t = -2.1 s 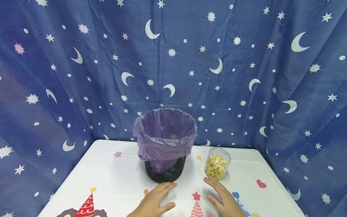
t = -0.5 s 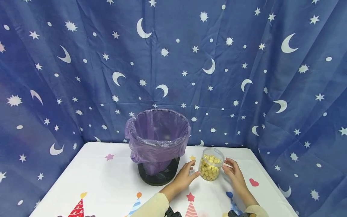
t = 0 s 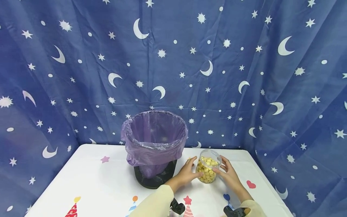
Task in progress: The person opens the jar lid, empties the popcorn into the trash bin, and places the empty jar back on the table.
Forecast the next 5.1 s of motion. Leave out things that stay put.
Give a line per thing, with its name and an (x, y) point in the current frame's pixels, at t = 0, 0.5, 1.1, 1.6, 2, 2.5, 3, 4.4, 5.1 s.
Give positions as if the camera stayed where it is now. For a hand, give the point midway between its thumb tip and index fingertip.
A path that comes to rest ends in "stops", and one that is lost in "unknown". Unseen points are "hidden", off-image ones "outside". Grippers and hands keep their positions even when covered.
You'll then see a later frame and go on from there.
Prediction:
clear plastic popcorn jar: (208, 168) (208, 168) (206, 171) (203, 178) (201, 183) (198, 189) (193, 195) (183, 209) (183, 209)
clear round jar lid: (210, 159) (210, 159) (209, 161) (205, 168) (203, 172) (200, 178) (195, 185) (184, 202) (184, 201)
left hand: (200, 164) (203, 164) (201, 168) (197, 173) (196, 178) (193, 183) (187, 189) (175, 204) (176, 205)
right hand: (216, 161) (215, 161) (214, 165) (210, 169) (209, 175) (207, 180) (202, 186) (192, 201) (191, 200)

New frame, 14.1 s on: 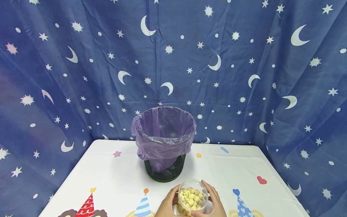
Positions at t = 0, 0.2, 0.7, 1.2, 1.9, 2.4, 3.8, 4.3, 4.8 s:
clear round jar lid: (193, 195) (193, 195) (194, 194) (195, 193) (200, 192) (203, 193) (218, 181) (224, 175) (225, 172)
right hand: (196, 193) (196, 193) (196, 190) (197, 189) (202, 190) (204, 190) (220, 180) (226, 174) (227, 171)

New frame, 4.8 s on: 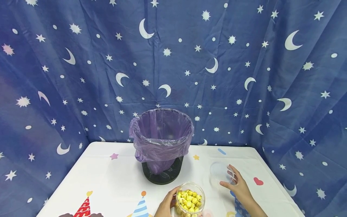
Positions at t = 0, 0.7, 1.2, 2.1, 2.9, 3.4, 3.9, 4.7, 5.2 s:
right hand: (225, 173) (223, 173) (225, 173) (223, 175) (223, 175) (223, 175) (219, 146) (193, 119) (189, 122)

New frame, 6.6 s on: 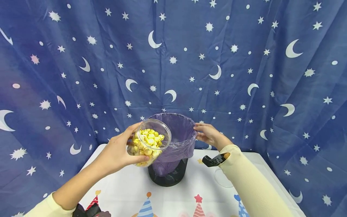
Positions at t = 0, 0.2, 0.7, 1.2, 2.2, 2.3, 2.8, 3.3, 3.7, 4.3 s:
clear plastic popcorn jar: (149, 142) (144, 137) (139, 123) (140, 118) (142, 117) stops
left hand: (146, 140) (141, 134) (139, 121) (140, 116) (142, 116) stops

